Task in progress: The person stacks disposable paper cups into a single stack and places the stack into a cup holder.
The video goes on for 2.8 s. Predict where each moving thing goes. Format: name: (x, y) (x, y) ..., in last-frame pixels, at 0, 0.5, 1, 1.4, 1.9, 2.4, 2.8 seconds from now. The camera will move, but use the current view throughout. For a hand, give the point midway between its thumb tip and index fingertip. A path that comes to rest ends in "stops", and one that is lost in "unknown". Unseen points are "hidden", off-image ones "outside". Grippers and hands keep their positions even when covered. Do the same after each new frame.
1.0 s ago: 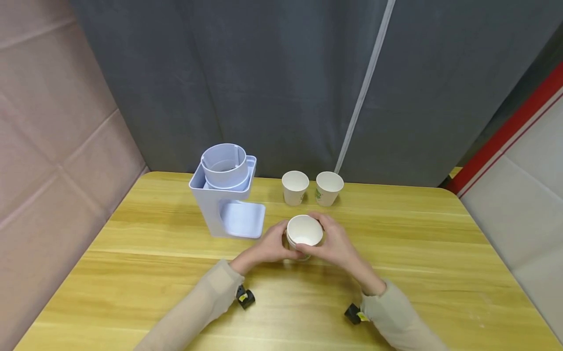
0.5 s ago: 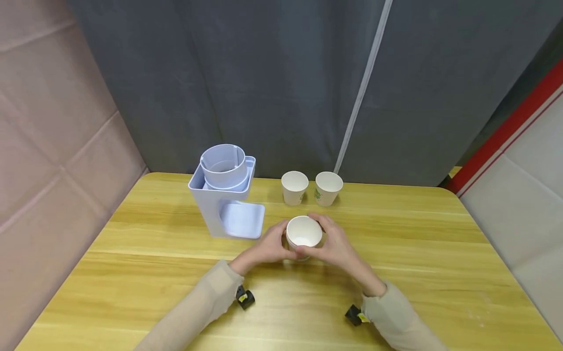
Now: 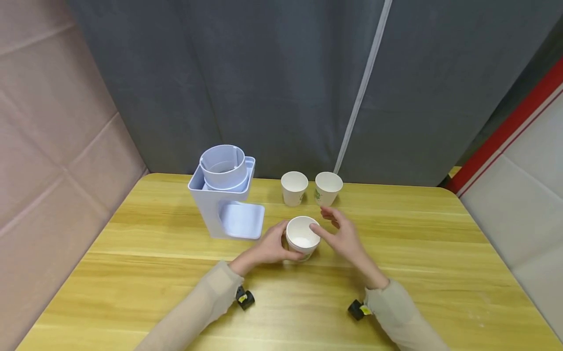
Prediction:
right hand: (316, 218) (331, 206) (337, 192) (334, 184) (332, 183) stops

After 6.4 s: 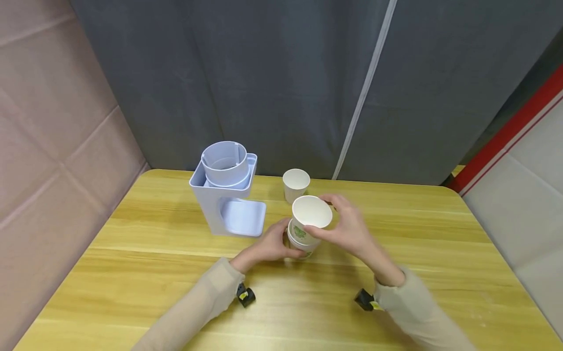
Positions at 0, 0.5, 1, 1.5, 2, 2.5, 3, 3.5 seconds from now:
white paper cup with green logo: (310, 218) (306, 225) (305, 230) stops
right hand: (311, 216) (308, 223) (305, 229) (306, 229) (317, 212) (323, 197) (318, 188) (307, 182)

